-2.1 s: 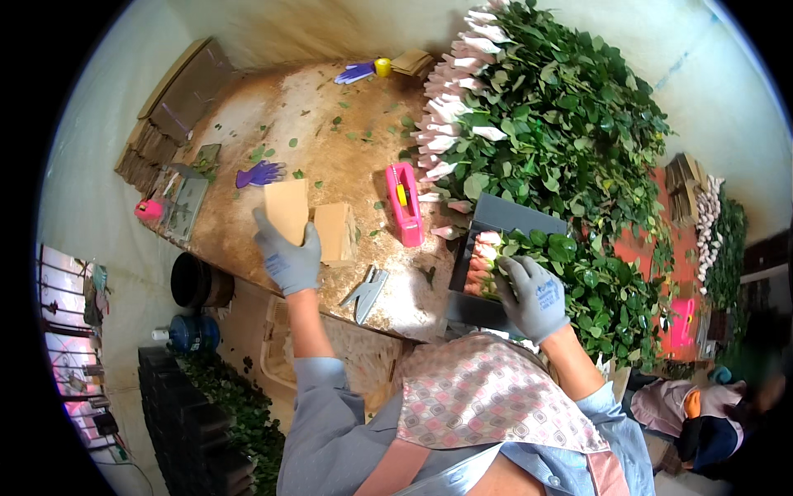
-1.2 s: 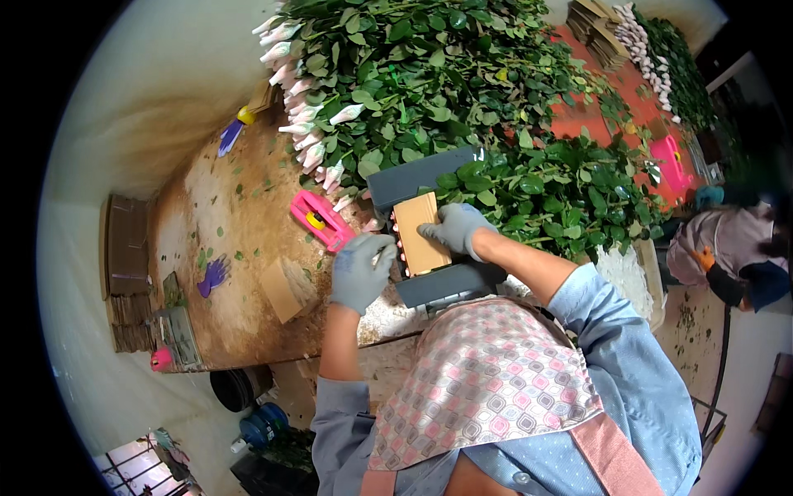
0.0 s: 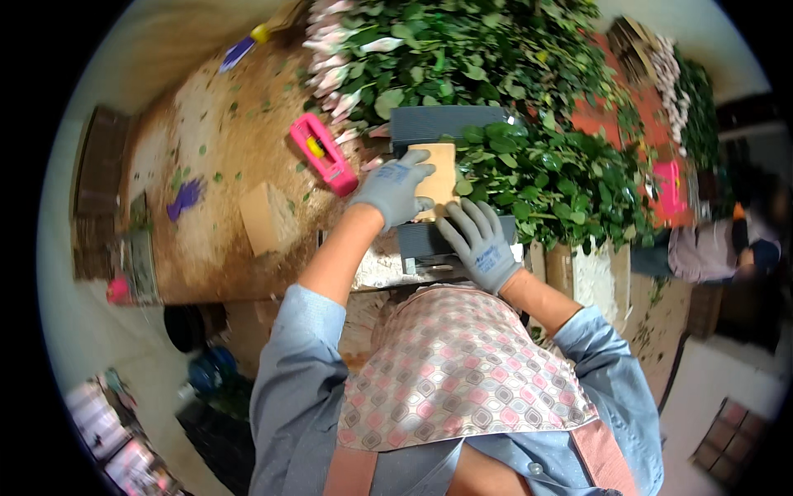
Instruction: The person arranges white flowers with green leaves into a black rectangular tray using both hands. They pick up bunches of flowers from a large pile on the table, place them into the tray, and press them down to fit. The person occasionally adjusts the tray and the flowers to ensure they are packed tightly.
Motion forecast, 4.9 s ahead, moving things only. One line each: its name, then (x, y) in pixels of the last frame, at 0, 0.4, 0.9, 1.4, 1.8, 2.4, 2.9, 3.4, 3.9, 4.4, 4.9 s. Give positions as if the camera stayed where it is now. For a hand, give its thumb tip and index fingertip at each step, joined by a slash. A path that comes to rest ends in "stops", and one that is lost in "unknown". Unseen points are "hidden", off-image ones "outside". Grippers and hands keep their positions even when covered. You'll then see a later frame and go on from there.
brown cardboard divider: (435, 181) (440, 180) (430, 153) stops
dark gray bouquet wrapper: (440, 236) (446, 237) (449, 194) (465, 179) (473, 174) (474, 174) (473, 180) (453, 198) (463, 196) (462, 195) (455, 197)
left hand: (425, 202)/(429, 169) (430, 203)/(432, 170) (405, 190)/(422, 169) (469, 226)/(464, 201) (463, 216)/(456, 190) (464, 219)/(454, 189) (457, 224)/(452, 198) (404, 400)/(404, 399) (421, 385)/(423, 385) (423, 387)/(428, 387) (375, 349)/(375, 349)
right hand: (456, 243)/(443, 216) (469, 244)/(456, 227) (452, 171)/(459, 167) (462, 168)/(468, 166) (465, 166)/(474, 164) (464, 166)/(475, 165) (462, 169)/(470, 166) (450, 174)/(462, 174) stops

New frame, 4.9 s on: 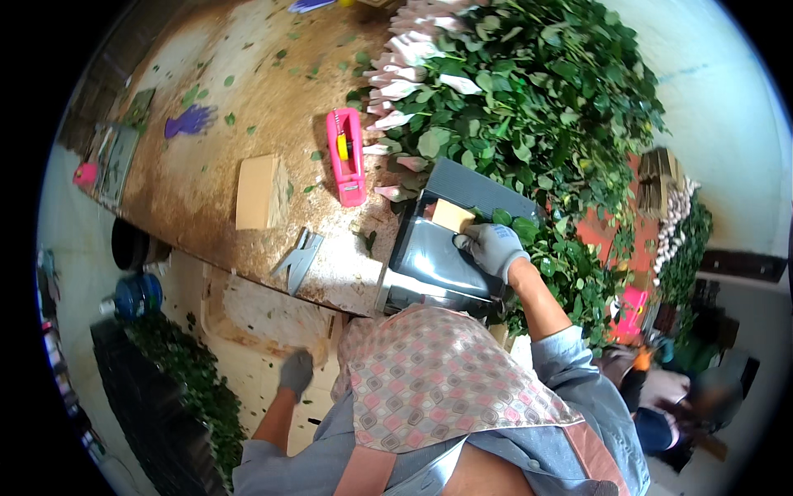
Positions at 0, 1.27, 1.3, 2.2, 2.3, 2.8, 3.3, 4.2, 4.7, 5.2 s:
dark gray bouquet wrapper: (446, 252) (463, 259) (462, 259) (461, 242) (463, 244) (455, 243) stops
gray metal stapler: (300, 258) (300, 258) (300, 258) (300, 258) (300, 258) (299, 247) (356, 244) (383, 232) (395, 190) (411, 198)
left hand: (315, 360)/(314, 359) (430, 284)/(444, 255) (430, 284)/(443, 255) (414, 285)/(419, 268) (375, 280)/(373, 259) (303, 274)/(287, 244) (348, 278)/(363, 255) (365, 241)/(367, 224) (384, 173)/(386, 168) (396, 185)/(399, 181)
right hand: (458, 238)/(465, 240) (473, 217)/(463, 206) (471, 221)/(462, 211) (455, 271)/(443, 244) (455, 271)/(437, 239) (453, 266)/(435, 238) (444, 274)/(433, 239) (450, 268)/(439, 240) (471, 271)/(451, 245) (472, 270)/(454, 249)

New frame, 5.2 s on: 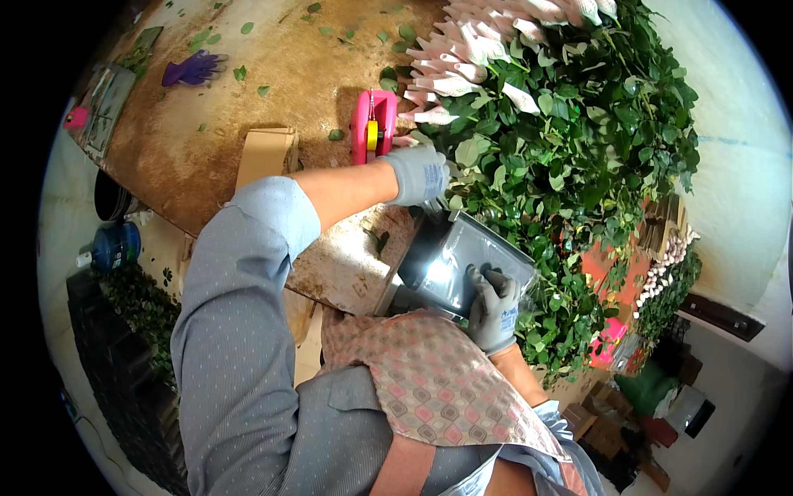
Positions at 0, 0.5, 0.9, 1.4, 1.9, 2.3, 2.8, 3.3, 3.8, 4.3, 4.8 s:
dark gray bouquet wrapper: (471, 264) (470, 260) (474, 259) (469, 262) (493, 267) (467, 256) (466, 255) (464, 255) (473, 265) stops
gray metal stapler: (435, 205) (395, 252) (396, 289) (379, 241) (490, 275) (535, 303) (530, 309) (519, 305) (563, 320) (316, 248) (313, 248)
left hand: (422, 187)/(424, 182) (385, 229)/(388, 221) (389, 269)/(391, 261) (368, 264)/(375, 256) (474, 263)/(476, 247) (446, 305)/(483, 276) (444, 299)/(485, 278) (443, 300)/(484, 278) (468, 324)/(492, 276) (320, 255)/(312, 230) (313, 253)/(294, 225)
right hand: (485, 295)/(474, 272) (489, 293)/(476, 267) (488, 291)/(476, 266) (473, 287)/(471, 264) (451, 302)/(502, 254) (513, 322)/(513, 296) (524, 329)/(518, 315) (508, 324)/(516, 309) (527, 343)/(540, 320) (520, 303)/(526, 283) (384, 155)/(388, 159)

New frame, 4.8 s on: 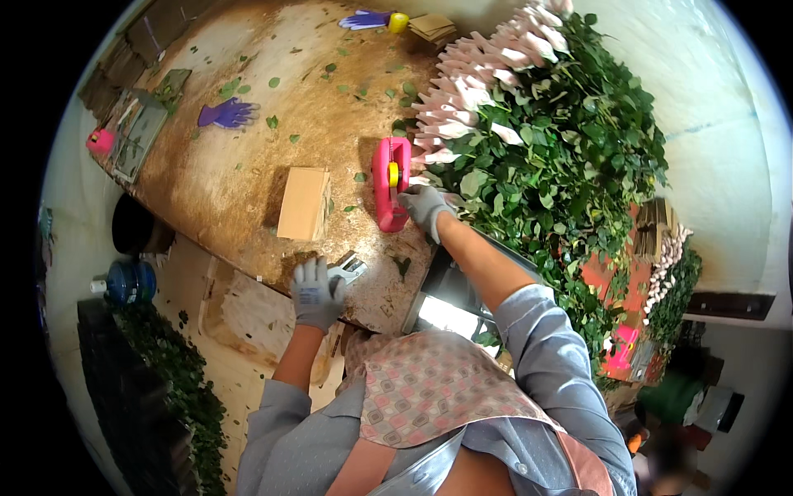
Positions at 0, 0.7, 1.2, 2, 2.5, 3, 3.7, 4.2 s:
left hand: (342, 282)/(324, 257) (316, 276)/(296, 257) (308, 272)/(294, 257) (311, 275)/(289, 254) (366, 268)/(362, 252) (395, 214)/(393, 229) (527, 212)/(514, 219) (501, 251)/(494, 233)
right hand: (399, 194)/(402, 198) (389, 250)/(386, 258) (497, 261)/(487, 265) (486, 261)/(488, 252) (391, 201)/(399, 207) (420, 340)/(420, 344) (586, 329)/(564, 336) (528, 344)/(512, 352)

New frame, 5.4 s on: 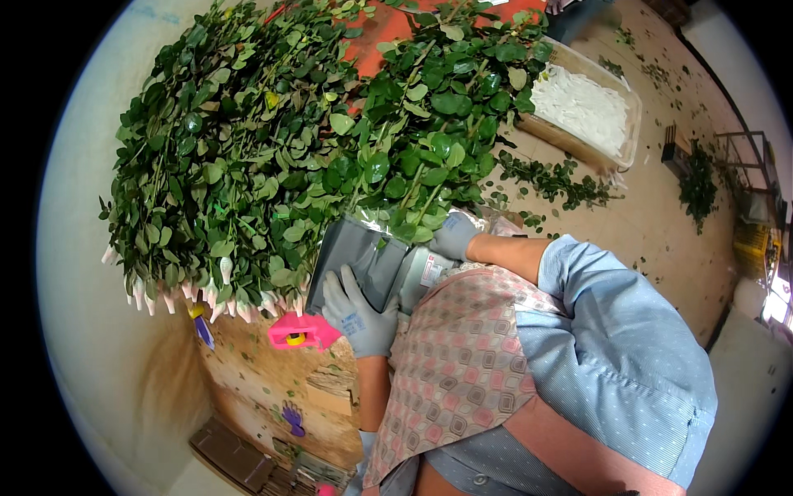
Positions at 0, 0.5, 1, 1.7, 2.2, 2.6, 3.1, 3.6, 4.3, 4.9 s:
dark gray bouquet wrapper: (361, 265) (355, 267) (356, 256) (277, 363) (480, 347) (647, 252) (703, 280) (733, 251) (737, 214) (678, 191)
bunch of leafy roses: (428, 136) (428, 126) (437, 115) (511, 4) (710, 137) (706, 268) (714, 283) (744, 250) (755, 214) (715, 219)
left hand: (394, 299)/(345, 268) (383, 317)/(336, 291) (362, 310)/(336, 299) (335, 375)/(292, 366) (448, 303)/(444, 268) (636, 265)/(651, 256) (724, 251)/(719, 251) (755, 218)/(748, 220) (750, 190)/(745, 191) (671, 185)/(658, 193)
right hand: (425, 238)/(425, 231) (443, 238)/(451, 229) (395, 204)/(390, 213) (378, 310)/(375, 285) (652, 311)/(657, 300) (686, 273)/(678, 259) (711, 292)/(712, 276) (745, 249)/(742, 233) (754, 215)/(751, 204) (701, 211)/(702, 208)

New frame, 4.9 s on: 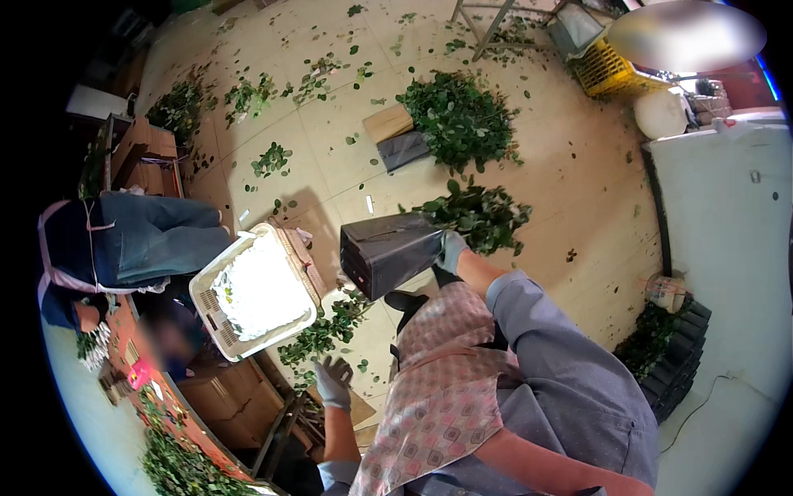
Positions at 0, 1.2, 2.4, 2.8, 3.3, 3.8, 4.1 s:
dark gray bouquet wrapper: (390, 252) (407, 190) (407, 190) (407, 190) hidden hidden hidden
bunch of leafy roses: (471, 218) (475, 170) (475, 170) hidden hidden hidden hidden
left hand: (315, 363)/(331, 355) (392, 354)/(400, 351) (491, 352)/(488, 347) (524, 348)/(520, 345) (484, 411)/(486, 401) (464, 417)/(467, 409) (446, 436)/(448, 429)
right hand: (442, 232)/(436, 235) (489, 237)/(489, 234) (487, 215)/(484, 209) (449, 243)/(445, 236) (413, 373)/(413, 366) (371, 365)/(373, 361) (342, 423)/(339, 409)

